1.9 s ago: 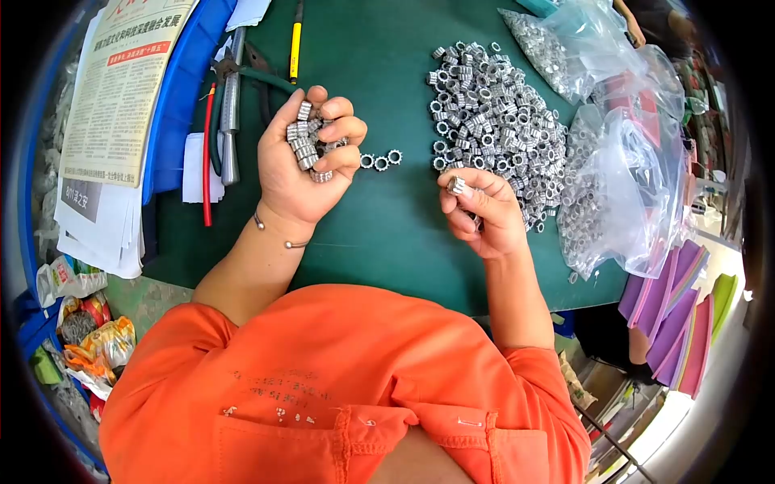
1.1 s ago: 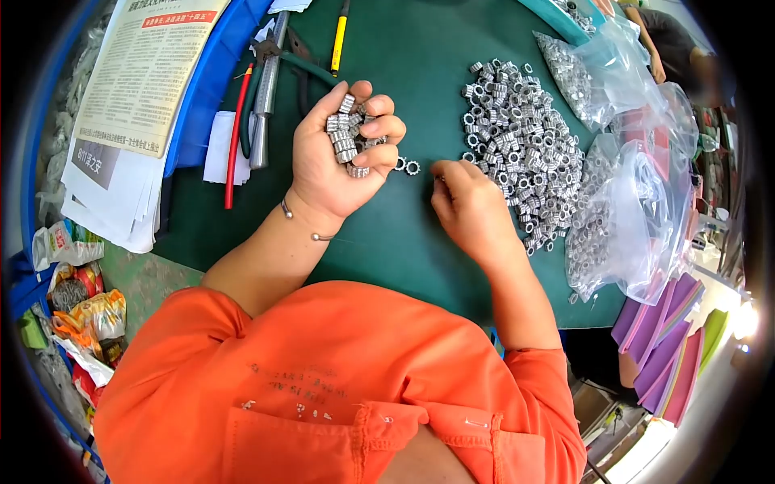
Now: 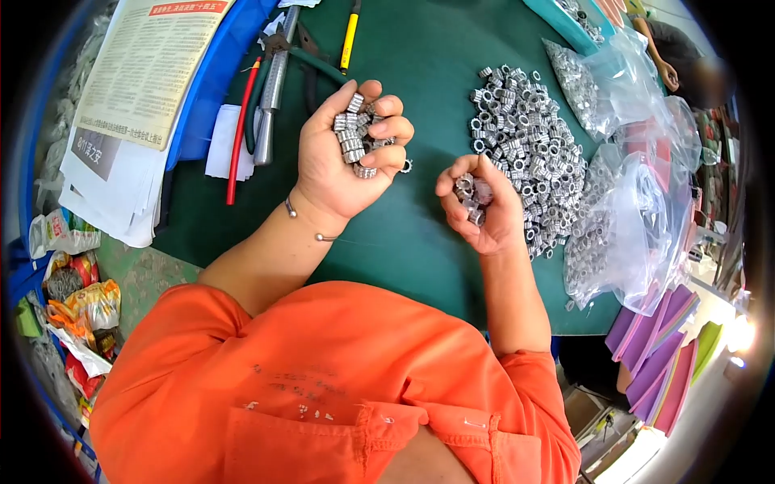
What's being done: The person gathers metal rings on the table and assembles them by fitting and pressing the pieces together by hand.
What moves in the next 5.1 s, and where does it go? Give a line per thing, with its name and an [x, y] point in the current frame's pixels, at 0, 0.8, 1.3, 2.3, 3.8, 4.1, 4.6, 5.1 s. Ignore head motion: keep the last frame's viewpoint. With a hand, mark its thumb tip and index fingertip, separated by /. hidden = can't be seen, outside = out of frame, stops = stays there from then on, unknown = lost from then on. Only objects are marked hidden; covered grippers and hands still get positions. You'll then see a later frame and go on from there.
handful of ribbed metal rings: [356, 136] [421, 202] [429, 200] [425, 197] [428, 209] [428, 212] stops
small bunch of metal rings: [470, 198] [573, 220] hidden hidden hidden hidden hidden hidden
bunch of ribbed metal rings: hidden hidden hidden [493, 236] [488, 218] [489, 213] [485, 226] [502, 242]
left hand: [352, 83]/[367, 88] [424, 161]/[443, 163] [431, 155]/[469, 154] [428, 146]/[463, 141] [442, 164]/[476, 160] [441, 165]/[477, 164] [447, 169]/[482, 171] [448, 173]/[484, 178]
right hand: [478, 159]/[459, 167] [557, 220]/[565, 199] [665, 224]/[670, 214] [499, 231]/[497, 213] [471, 215]/[471, 202] [503, 210]/[492, 209] [458, 216]/[464, 204] [501, 225]/[495, 211]

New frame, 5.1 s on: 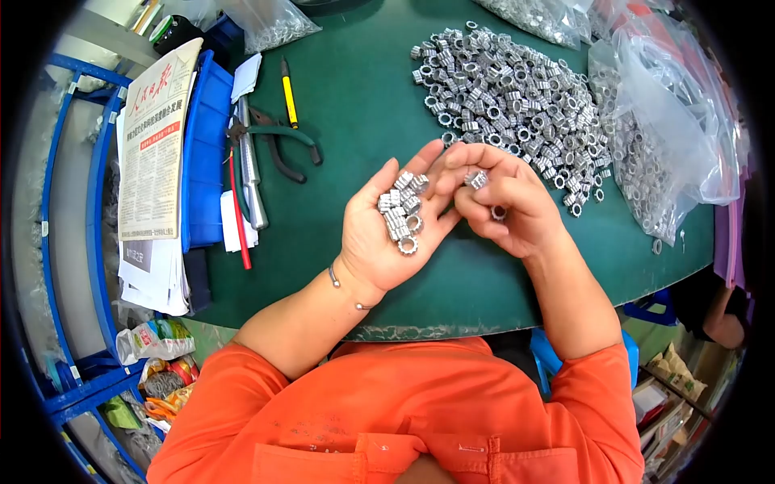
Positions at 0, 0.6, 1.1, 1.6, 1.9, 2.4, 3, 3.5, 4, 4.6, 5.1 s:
bunch of ribbed metal rings: [488, 197] [478, 179] [462, 197] [493, 192] [477, 187] [496, 173] [493, 174] [499, 174] [494, 187] [466, 194] [491, 186]
left hand: [397, 158]/[441, 142] [398, 160]/[442, 142] [400, 165]/[441, 161] [400, 162]/[442, 145] [400, 162]/[450, 151] [380, 153]/[428, 133] [386, 156]/[437, 139] [392, 157]/[442, 142] [392, 157]/[443, 143] [394, 153]/[442, 140] [387, 162]/[419, 150]
right hand: [474, 178]/[458, 167] [457, 177]/[451, 177] [432, 196]/[423, 177] [476, 150]/[467, 132] [439, 185]/[443, 169] [468, 166]/[459, 162] [469, 170]/[457, 163] [466, 179]/[462, 172] [486, 150]/[475, 148] [440, 200]/[444, 182] [480, 155]/[457, 139]

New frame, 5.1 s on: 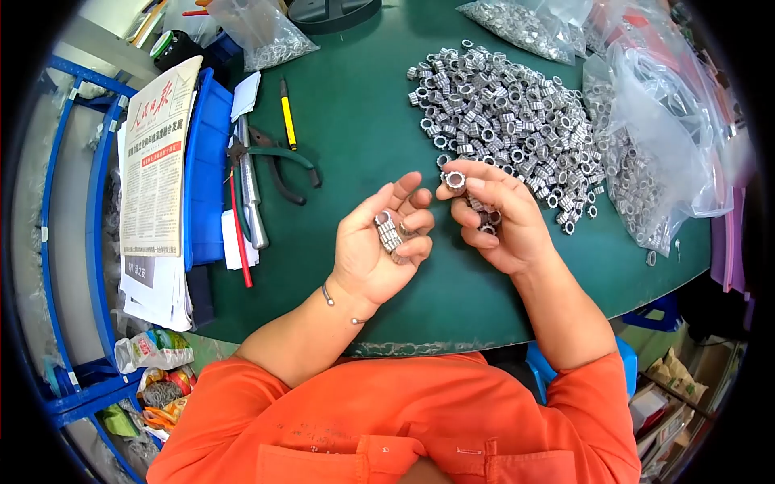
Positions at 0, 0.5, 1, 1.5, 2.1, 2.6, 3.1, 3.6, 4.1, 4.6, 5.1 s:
handful of ribbed metal rings: [390, 235] [387, 225] [395, 227] [404, 208] [403, 224] [403, 216] [404, 237] [405, 208] [398, 214] [396, 216] [396, 228]
bunch of ribbed metal rings: [483, 211] [485, 215] [484, 195] [476, 201] [475, 210] [484, 220] [470, 220] [475, 226] [464, 233] [463, 218] [478, 214]
left hand: [383, 187]/[414, 176] [386, 178]/[411, 172] [410, 197]/[419, 188] [429, 209]/[422, 192] [403, 187]/[415, 179] [389, 177]/[417, 196] [411, 195]/[427, 191] [422, 203]/[429, 184] [428, 213]/[426, 193] [430, 218]/[422, 188] [400, 187]/[412, 184]
right hand: [473, 181]/[451, 164] [467, 187]/[462, 168] [454, 198]/[458, 164] [447, 204]/[441, 186] [441, 213]/[443, 198] [479, 182]/[468, 187] [447, 208]/[442, 188] [469, 190]/[456, 187] [451, 194]/[440, 190] [436, 213]/[434, 196] [474, 176]/[449, 171]

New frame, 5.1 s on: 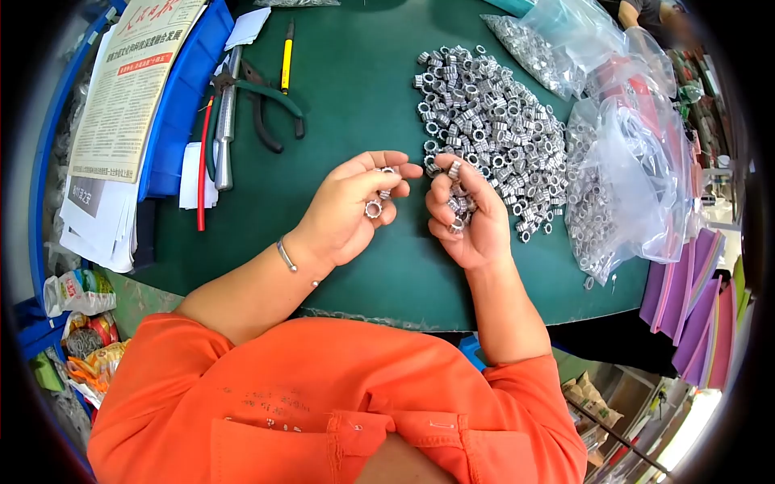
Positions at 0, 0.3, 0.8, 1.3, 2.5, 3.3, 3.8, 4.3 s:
handful of ribbed metal rings: [379, 197] [378, 190] [377, 180] [390, 186] [387, 188] [390, 171] stops
left hand: [395, 159]/[404, 159] [394, 170]/[401, 161] [408, 178]/[409, 171] [416, 187]/[420, 179] [413, 182]/[415, 173] [395, 155]/[409, 157] [409, 173]/[423, 183] [398, 169]/[406, 158]
right hand: [465, 169]/[442, 157] [463, 170]/[434, 159] [453, 175]/[433, 159] [453, 174]/[437, 166] [418, 198]/[420, 178] [460, 177]/[436, 175] [416, 199]/[417, 180] [444, 182]/[432, 169]

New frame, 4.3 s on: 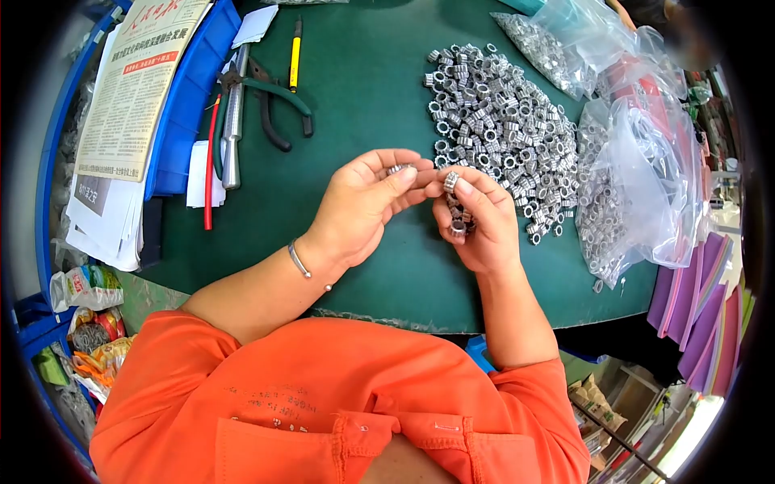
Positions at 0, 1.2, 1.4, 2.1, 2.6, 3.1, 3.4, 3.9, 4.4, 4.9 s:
handful of ribbed metal rings: [397, 171] hidden hidden [423, 172] hidden hidden hidden hidden hidden hidden
large handful of ribbed metal rings: hidden hidden hidden hidden hidden hidden hidden [467, 186] [443, 209] [418, 193]
ribbed metal ring: hidden hidden hidden hidden hidden [549, 286] [549, 286] [549, 286] [549, 286] [504, 268]
left hand: [408, 169]/[416, 158] [417, 176]/[420, 172] [410, 173]/[418, 171] [413, 169]/[420, 161] [425, 189]/[432, 179] [445, 219]/[445, 189] [483, 232]/[520, 155] [469, 210]/[492, 179] [436, 218]/[456, 198] [422, 225]/[443, 192]
right hand: [455, 183]/[443, 169] [435, 194]/[439, 178] [432, 195]/[437, 179] [478, 182]/[474, 177] [435, 208]/[445, 195] [662, 158]/[665, 165] [594, 249]/[608, 245] [533, 256]/[557, 241] [549, 255]/[552, 251] [499, 274]/[509, 260]

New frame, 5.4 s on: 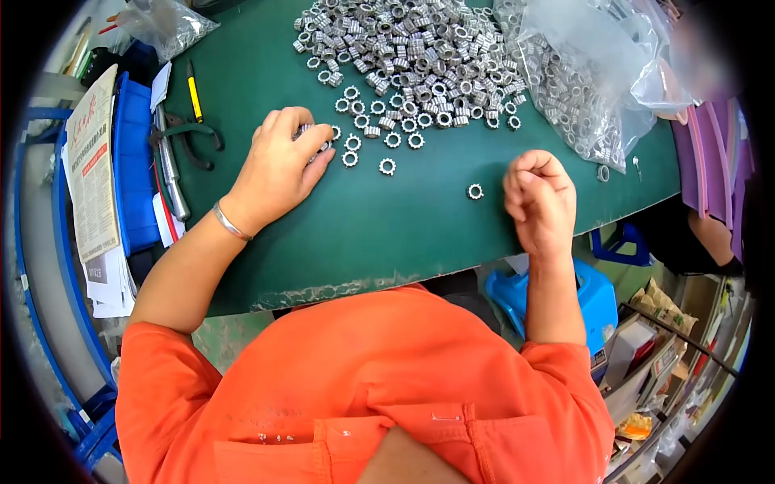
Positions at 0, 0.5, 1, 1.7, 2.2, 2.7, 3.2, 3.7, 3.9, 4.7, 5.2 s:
large handful of ribbed metal rings: [312, 140] [309, 146] [305, 150] [298, 156] [297, 154] [290, 137] [283, 119] [245, 108] [226, 117] [218, 140] [218, 142]
ribbed metal ring: [476, 191] [457, 175] [436, 158] hidden hidden hidden hidden hidden hidden hidden hidden
ribbed metal ring: [387, 167] [387, 167] [387, 167] [387, 167] [387, 167] [386, 168] [410, 159] [405, 159] [403, 161] hidden hidden
small bunch of metal rings: hidden hidden hidden hidden [432, 164] [433, 171] [434, 178] [429, 189] [427, 187] [412, 179] hidden
left hand: [320, 152]/[323, 136] [323, 163]/[322, 147] [308, 142]/[302, 132] [309, 160]/[302, 155] [309, 162]/[301, 152] [305, 154]/[307, 140] [285, 120]/[283, 110] [247, 83]/[250, 86] [213, 88]/[223, 88] [203, 114]/[207, 114] [205, 115]/[209, 113]
right hand: [523, 178]/[518, 160] [456, 160]/[459, 161] [445, 151]/[432, 140] [398, 148]/[397, 138] [402, 176]/[404, 166] [377, 174]/[383, 157] [411, 143]/[395, 141] [407, 143]/[392, 139] [409, 143]/[395, 140] [394, 146]/[390, 133] [370, 139]/[366, 124]

